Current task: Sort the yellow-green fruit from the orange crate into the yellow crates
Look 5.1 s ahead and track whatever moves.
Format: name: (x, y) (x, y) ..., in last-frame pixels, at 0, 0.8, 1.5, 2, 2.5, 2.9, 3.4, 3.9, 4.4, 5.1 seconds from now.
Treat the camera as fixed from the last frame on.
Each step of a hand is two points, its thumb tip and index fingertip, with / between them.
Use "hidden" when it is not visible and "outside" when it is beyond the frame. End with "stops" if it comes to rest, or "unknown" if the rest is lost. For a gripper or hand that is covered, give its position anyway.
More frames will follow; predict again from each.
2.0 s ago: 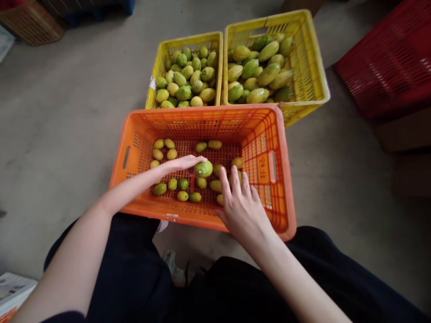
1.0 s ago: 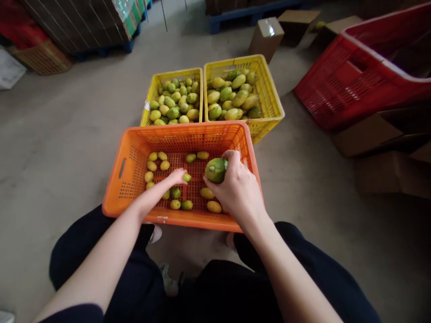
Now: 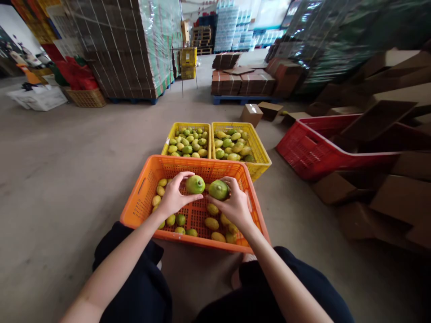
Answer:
large green lemon: (218, 190) (222, 192) (220, 192) (220, 193) (222, 191) (220, 196) (219, 197) (217, 201) (219, 212) (219, 210)
small yellow-green lemon: (195, 185) (199, 188) (198, 188) (198, 188) (197, 186) (190, 188) (185, 188) (185, 193) (187, 209) (186, 207)
left hand: (202, 196)/(194, 177) (206, 199)/(198, 179) (205, 200)/(197, 179) (206, 200)/(198, 180) (203, 192)/(196, 181) (185, 175)/(199, 185) (183, 175)/(192, 181) (183, 179)/(191, 180) (198, 196)/(197, 209) (195, 192)/(197, 205)
right hand: (208, 194)/(220, 182) (211, 196)/(222, 183) (209, 198)/(220, 184) (209, 198)/(220, 185) (212, 193)/(222, 185) (220, 182)/(215, 191) (221, 184)/(216, 189) (221, 185)/(211, 191) (218, 194)/(209, 203) (218, 193)/(210, 200)

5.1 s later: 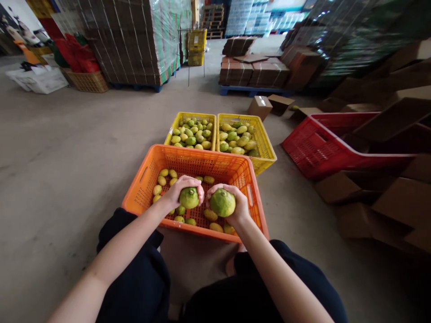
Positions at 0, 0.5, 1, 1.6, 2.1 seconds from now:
large green lemon: (223, 202) (223, 200) (222, 198) (215, 190) (223, 178)
small yellow-green lemon: (189, 197) (189, 181) (189, 184) (187, 178) (193, 171)
left hand: (200, 183)/(200, 196) (189, 167)/(191, 172) (188, 173)/(194, 173) (181, 171)/(194, 175) (203, 185)/(190, 161)
right hand: (223, 185)/(214, 191) (225, 183)/(215, 188) (222, 180)/(214, 186) (218, 180)/(210, 183) (210, 185)/(223, 168)

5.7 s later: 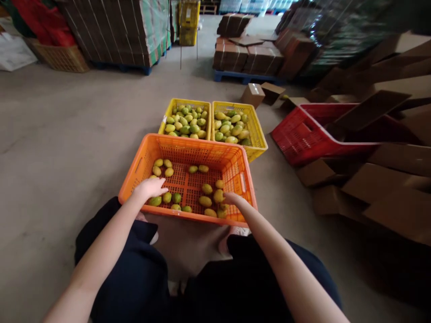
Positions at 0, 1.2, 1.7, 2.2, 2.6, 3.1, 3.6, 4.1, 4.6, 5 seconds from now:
large bumpy yellow-green lemon: (207, 189) (236, 156) (237, 181) (239, 176) (231, 167) (227, 165) (236, 161) (234, 166) (226, 172) (224, 170)
small yellow-green lemon: (167, 197) (167, 197) (167, 197) (172, 178) (189, 158) (190, 154) (203, 160) (204, 162) (200, 168) (199, 165)
left hand: (167, 190)/(165, 183) (165, 197)/(166, 193) unknown

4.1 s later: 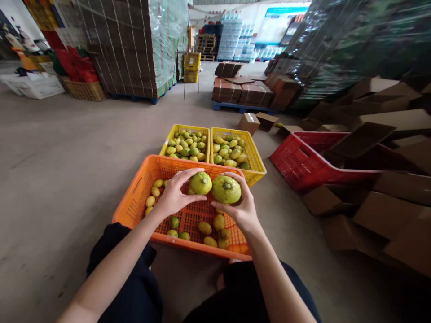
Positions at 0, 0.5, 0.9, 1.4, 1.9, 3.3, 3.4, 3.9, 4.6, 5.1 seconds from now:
large bumpy yellow-green lemon: (226, 189) (219, 194) (217, 192) (216, 188) (218, 190) (224, 187) (224, 188) (221, 192) (217, 194) (240, 192)
small yellow-green lemon: (201, 184) (196, 189) (195, 187) (193, 182) (188, 183) (198, 186) (197, 185) (198, 184) (185, 183) (182, 218)
left hand: (206, 198)/(203, 171) (194, 173)/(201, 196) (197, 180)/(195, 178) (188, 168)/(196, 174) (186, 170)/(191, 175) (207, 198)/(201, 175) (207, 198)/(202, 174) (195, 179)/(200, 173) (181, 169)/(193, 170) (193, 204)/(190, 211)
right hand: (212, 203)/(225, 176) (225, 180)/(212, 188) (219, 190)/(219, 183) (223, 183)/(216, 178) (226, 181)/(219, 180) (221, 190)/(228, 175) (223, 189)/(227, 176) (228, 180)/(220, 183) (227, 176)/(212, 181) (247, 179)/(238, 181)

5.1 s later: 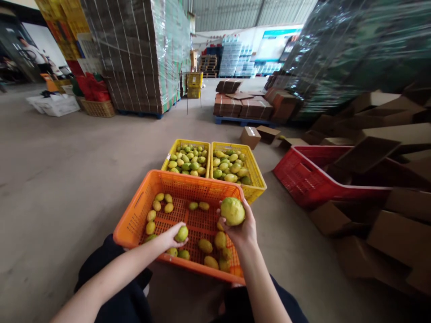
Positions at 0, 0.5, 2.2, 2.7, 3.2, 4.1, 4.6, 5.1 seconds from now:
large bumpy yellow-green lemon: (232, 211) (244, 211) hidden hidden hidden hidden hidden hidden
small round green lemon: (173, 239) (173, 239) (173, 239) (177, 231) (180, 223) (160, 206) (154, 212) (164, 194)
large yellowish lemon: (220, 240) (220, 240) (220, 240) (220, 240) (220, 240) (220, 240) (209, 217) (197, 192)
left hand: (190, 220)/(187, 228) (195, 153)/(195, 155) (173, 239)/(173, 238) unknown
right hand: (239, 199)/(231, 200) (249, 199)/(242, 199) (232, 204)/(229, 199) (234, 205)/(230, 202) (235, 206)/(233, 202) (215, 221)/(217, 219) unknown

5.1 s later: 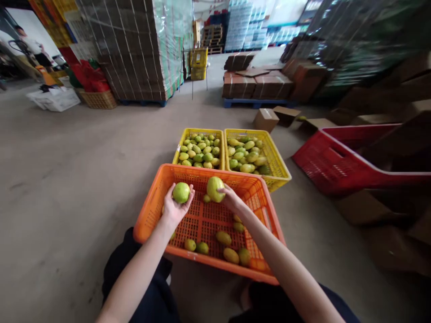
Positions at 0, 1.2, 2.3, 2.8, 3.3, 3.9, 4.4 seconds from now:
small round green lemon: (181, 193) (201, 205) (203, 196) (210, 197) stops
large yellowish lemon: (215, 188) (231, 214) (229, 207) (237, 200) stops
left hand: (178, 185)/(187, 184) (195, 189)/(202, 189) (194, 188)/(204, 186) (222, 208)/(206, 186) stops
right hand: (222, 186)/(220, 180) (247, 198)/(228, 196) (237, 196)/(225, 199) (229, 211)/(245, 190) stops

